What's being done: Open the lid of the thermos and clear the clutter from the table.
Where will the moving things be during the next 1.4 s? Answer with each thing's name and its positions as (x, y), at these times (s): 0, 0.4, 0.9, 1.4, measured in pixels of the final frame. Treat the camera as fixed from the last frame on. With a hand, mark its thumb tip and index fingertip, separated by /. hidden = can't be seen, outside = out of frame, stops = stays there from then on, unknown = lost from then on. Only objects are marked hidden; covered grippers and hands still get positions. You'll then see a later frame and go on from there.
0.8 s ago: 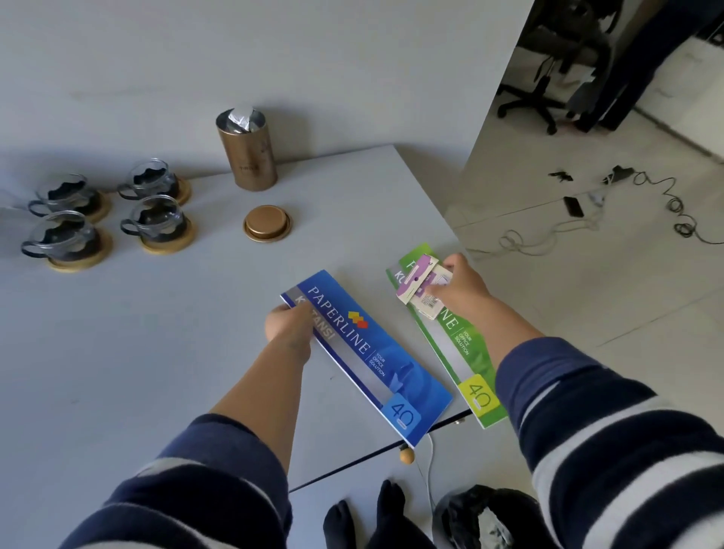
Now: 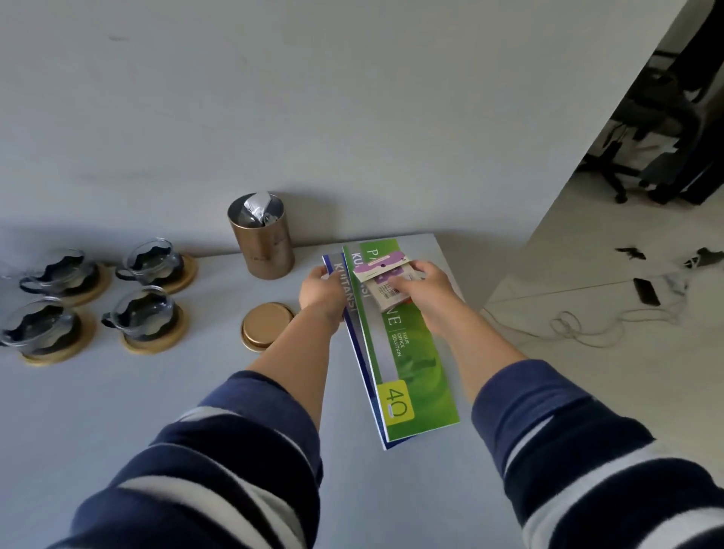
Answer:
blue Paperline receipt book: (360, 345) (347, 315) (339, 318) hidden
green Paperline receipt book: (399, 340) (377, 305) (366, 308) (364, 306)
small purple and white packs: (386, 280) (371, 259) (355, 253) (347, 243)
left hand: (338, 271)/(332, 266) (337, 255)/(344, 254) (325, 252)/(307, 244) (329, 251)/(315, 244)
right hand: (386, 281)/(399, 265) (371, 257)/(379, 250) (352, 248)/(370, 249) (348, 233)/(369, 237)

